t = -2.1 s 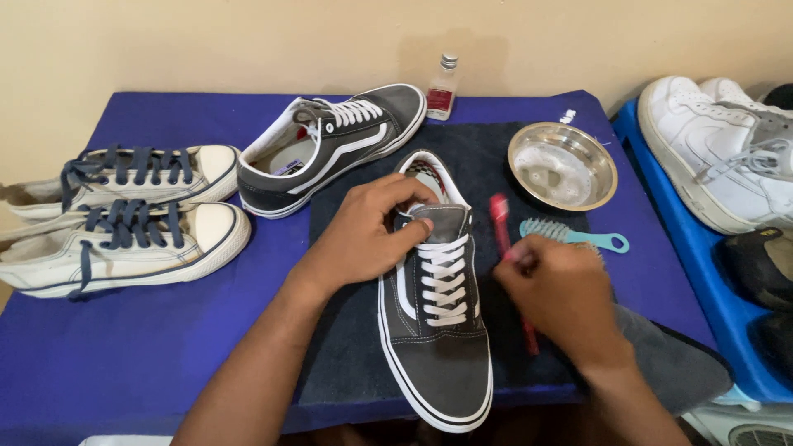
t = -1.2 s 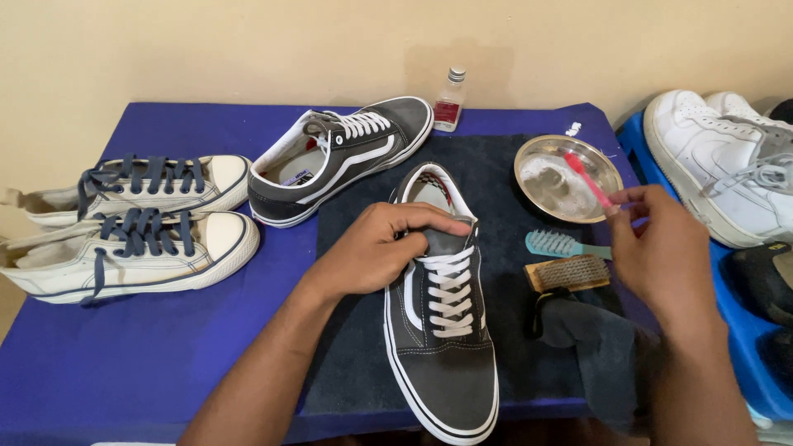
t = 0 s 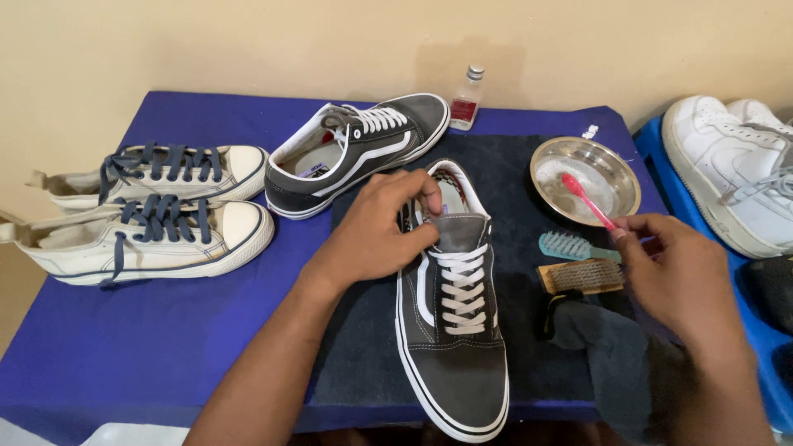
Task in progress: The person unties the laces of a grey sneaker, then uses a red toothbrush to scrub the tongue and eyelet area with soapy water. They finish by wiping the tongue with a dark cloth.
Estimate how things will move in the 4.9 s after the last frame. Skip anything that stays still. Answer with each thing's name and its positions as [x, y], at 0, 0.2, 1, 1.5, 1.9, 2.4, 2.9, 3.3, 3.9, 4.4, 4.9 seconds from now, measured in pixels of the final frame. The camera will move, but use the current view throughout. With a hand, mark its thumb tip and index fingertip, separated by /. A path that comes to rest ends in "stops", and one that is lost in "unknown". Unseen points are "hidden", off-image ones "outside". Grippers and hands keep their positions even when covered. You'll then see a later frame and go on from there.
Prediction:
red toothbrush: [615, 230] [617, 230] [540, 209] [537, 212] [521, 217] [532, 217] [534, 252] [531, 235] [538, 216] [507, 203] [507, 213]
left hand: [430, 227]/[435, 213] [434, 227]/[440, 230] [435, 234]/[463, 218] [432, 236]/[464, 216] [432, 239]/[468, 215] [431, 241]/[468, 214] [427, 238]/[471, 225] [423, 247]/[475, 221] [439, 244]/[479, 204] [430, 241]/[459, 181] [428, 242]/[456, 181]
right hand: [619, 234]/[614, 230] [619, 232]/[615, 229] [492, 230]/[527, 215] [485, 225]/[513, 215] [476, 226]/[505, 218] [493, 231]/[525, 218] [495, 246]/[520, 251] [494, 237]/[524, 237] [488, 233]/[517, 226] [474, 229]/[507, 218] [466, 228]/[499, 221]

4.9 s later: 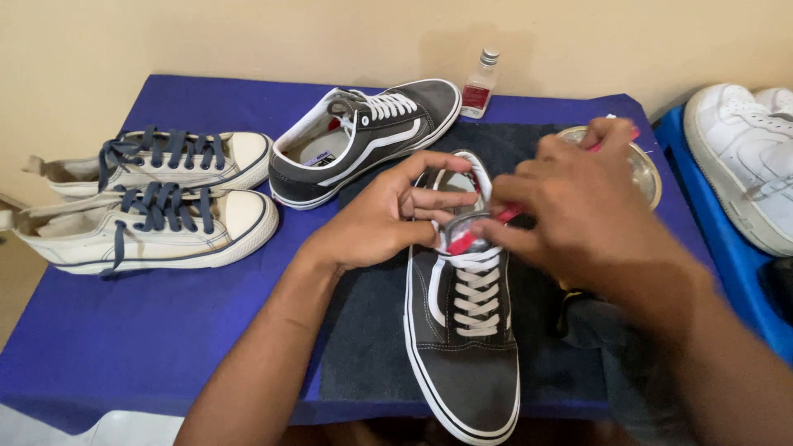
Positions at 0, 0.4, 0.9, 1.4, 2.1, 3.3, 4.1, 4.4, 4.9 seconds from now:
red toothbrush: [520, 207] [514, 209] [545, 193] [538, 186] [530, 171] [555, 185] [547, 169] [550, 151] [560, 174]
left hand: [437, 235]/[468, 172] [437, 235]/[467, 174] [440, 232]/[442, 235] [433, 234]/[466, 224] [432, 237]/[470, 197] [468, 213]/[459, 229] stops
right hand: [477, 222]/[512, 215] [470, 219]/[505, 204] [494, 209]/[534, 200] [484, 215]/[524, 198] [475, 213]/[509, 193] [519, 221]/[538, 194] [504, 224]/[534, 175] [502, 211]/[532, 169] [504, 210]/[540, 191]

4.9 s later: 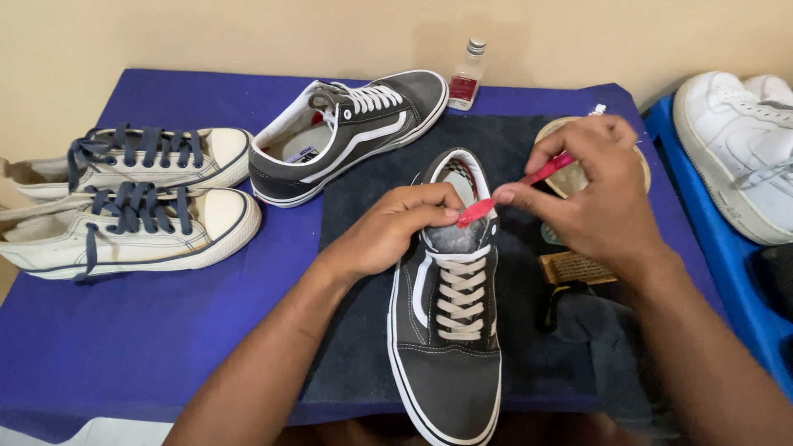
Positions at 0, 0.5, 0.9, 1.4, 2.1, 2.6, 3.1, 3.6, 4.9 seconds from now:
red toothbrush: [549, 168] [547, 190] [522, 206] [530, 215] [535, 204] [541, 194] [532, 196] [525, 216] [579, 176]
left hand: [454, 214]/[451, 230] [454, 215]/[453, 230] [455, 213]/[451, 231] [481, 224]/[470, 246] [469, 224]/[440, 254] [469, 222]/[464, 257] [466, 217]/[468, 249] [465, 214]/[480, 240] [465, 205]/[463, 247]
right hand: [492, 207]/[529, 186] [490, 221]/[526, 206] [495, 217]/[486, 213] [510, 239]/[500, 231] [490, 223]/[524, 215] [492, 224]/[533, 212] [476, 231]/[525, 215] [480, 230]/[519, 219] [523, 170]/[553, 186]

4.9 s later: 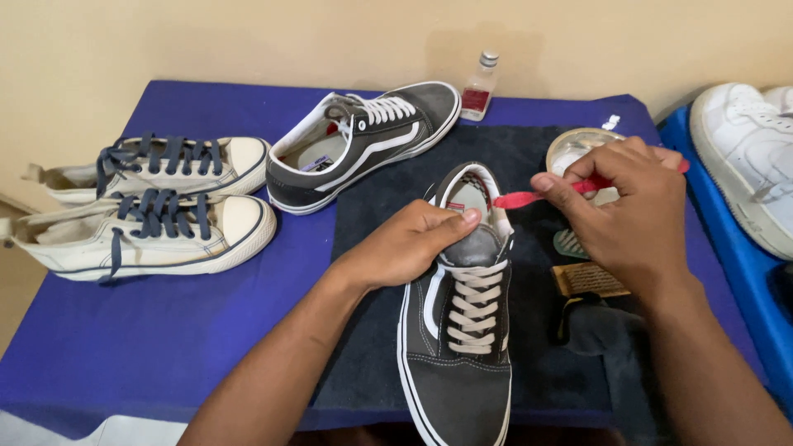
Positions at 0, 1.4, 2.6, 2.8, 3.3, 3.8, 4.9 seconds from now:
grey sneaker with white laces: [466, 315] [480, 306] stops
red toothbrush: [587, 186] [541, 229] [549, 224] [551, 229] [554, 219] [562, 195] [563, 223]
left hand: [473, 214]/[470, 256] [462, 225]/[483, 221] stops
right hand: [530, 180]/[561, 195] [506, 237]/[509, 204] [499, 240]/[533, 229] [500, 244]/[537, 233] [495, 236]/[535, 227] [496, 230]/[536, 215] [514, 228]/[538, 244]

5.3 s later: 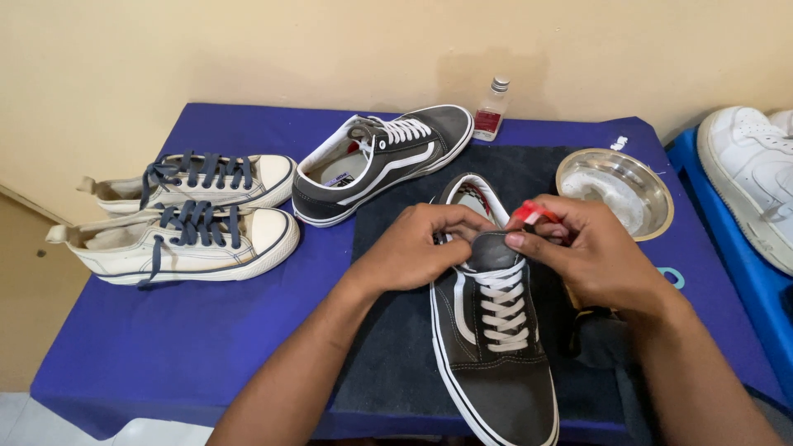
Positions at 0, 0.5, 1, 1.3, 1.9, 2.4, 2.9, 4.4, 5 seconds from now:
red toothbrush: [550, 217] [574, 220] [562, 223] [546, 236] [573, 217] [568, 242] [653, 207] [559, 295] [547, 362]
dark grey cloth: [619, 354] [619, 354] [619, 354] [619, 354] [619, 354] [619, 354] [619, 354] [619, 354] [681, 318]
left hand: [464, 249]/[497, 236] [472, 241]/[474, 255] [473, 238]/[469, 255] [474, 239]/[474, 255] [475, 237]/[477, 254] [476, 237]/[473, 257] [489, 239]/[473, 260] [464, 249]/[490, 248] [463, 254]/[474, 256]
right hand: [508, 239]/[510, 238] [551, 236]/[534, 200] [495, 249]/[535, 241] [495, 256]/[524, 254] [504, 242]/[539, 238] [501, 253]/[540, 250] [627, 195]/[629, 198] [568, 262]/[560, 234] [740, 247]/[750, 236]

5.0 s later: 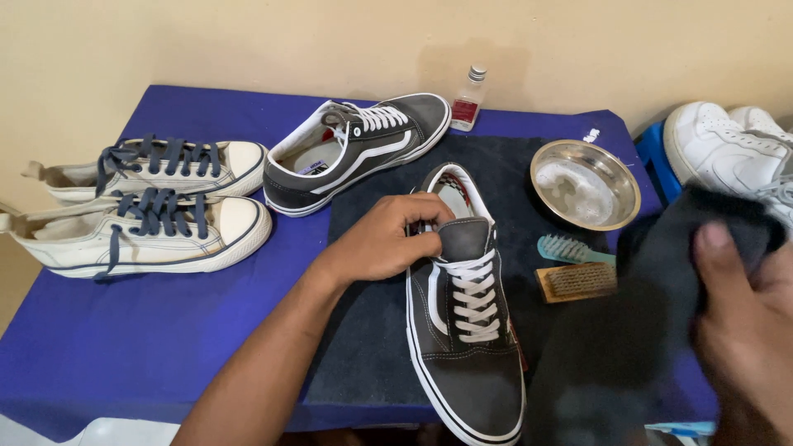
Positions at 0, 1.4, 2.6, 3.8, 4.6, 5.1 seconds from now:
grey sneaker with white laces: [468, 306] [467, 308] [457, 317] [460, 319] stops
dark grey cloth: [644, 304] [500, 289] [502, 271] [571, 302] [600, 343] [620, 354]
left hand: [439, 244]/[449, 246] [436, 247]/[451, 250] [464, 232]/[480, 237] [468, 225]/[472, 255] [478, 228]/[477, 247] [482, 229]/[482, 235]
right hand: [700, 236]/[710, 226] [462, 239]/[462, 210] [508, 240]/[500, 211] [591, 259]/[567, 237] [572, 352]/[604, 293] [627, 340]/[614, 313]

